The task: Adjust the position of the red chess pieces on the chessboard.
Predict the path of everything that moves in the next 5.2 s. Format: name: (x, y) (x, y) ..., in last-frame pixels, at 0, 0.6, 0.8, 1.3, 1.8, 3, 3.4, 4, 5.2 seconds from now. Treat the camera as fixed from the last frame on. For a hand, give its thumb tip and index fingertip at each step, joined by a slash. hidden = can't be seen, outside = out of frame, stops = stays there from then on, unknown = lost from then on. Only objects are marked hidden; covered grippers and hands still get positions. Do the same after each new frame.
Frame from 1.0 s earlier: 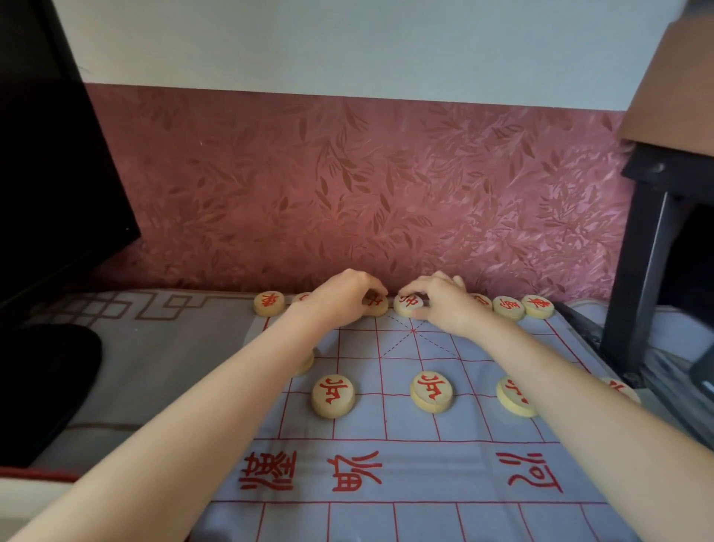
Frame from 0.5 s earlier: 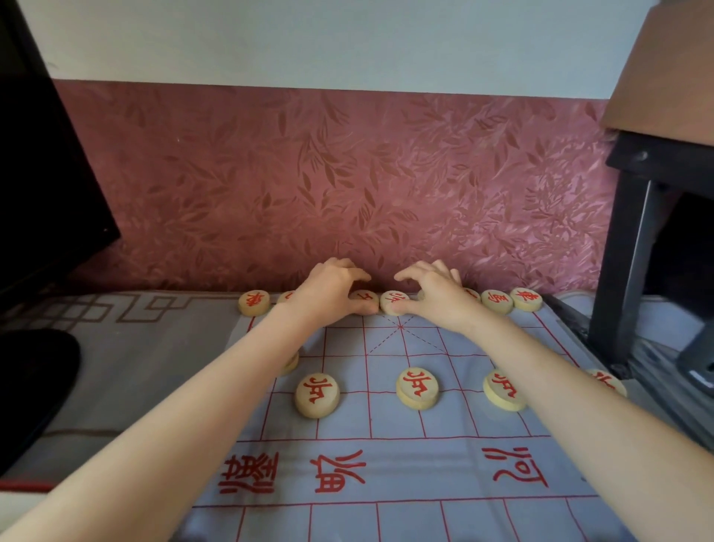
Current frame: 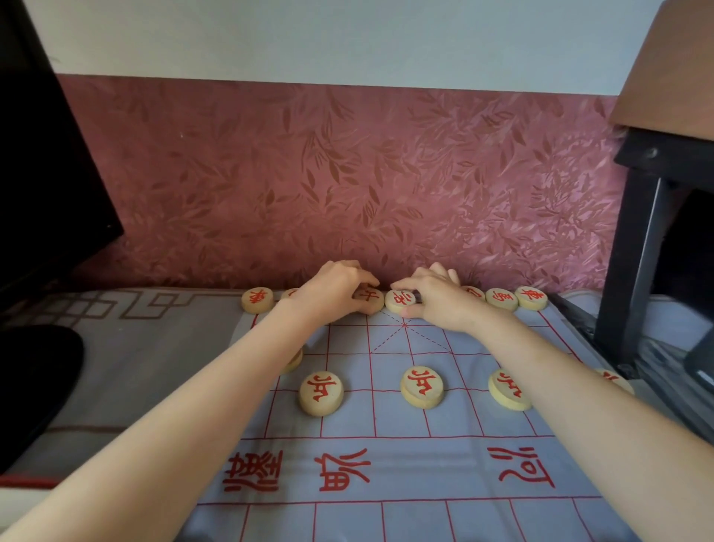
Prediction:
left hand: (374, 307)/(378, 280) (381, 307)/(375, 283) (381, 308)/(375, 283) (400, 300)/(395, 277) (455, 299)/(435, 271) (451, 305)/(455, 276) (449, 307)/(445, 284) (449, 309)/(440, 279) (510, 304)/(492, 280)
right hand: (395, 306)/(385, 282) (389, 308)/(393, 286) (390, 308)/(394, 284) (462, 295)/(452, 275) (468, 304)/(455, 282) (448, 308)/(455, 287) (459, 305)/(450, 282) (457, 305)/(458, 287) (551, 301)/(518, 271)

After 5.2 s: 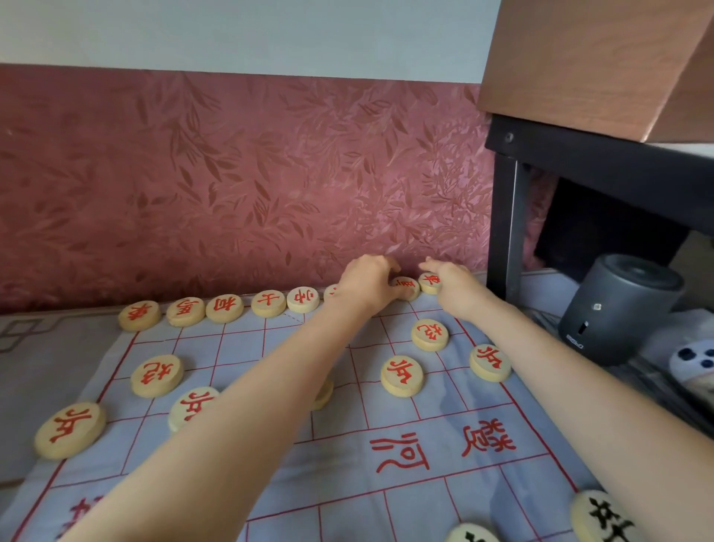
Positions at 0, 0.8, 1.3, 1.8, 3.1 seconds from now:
left hand: (411, 291)/(396, 268) (414, 293)/(408, 266) (416, 298)/(405, 266) (419, 298)/(405, 263) (345, 305)/(336, 271)
right hand: (449, 284)/(421, 257) (427, 289)/(437, 267) (434, 288)/(439, 273) (430, 291)/(442, 268) (364, 300)/(358, 271)

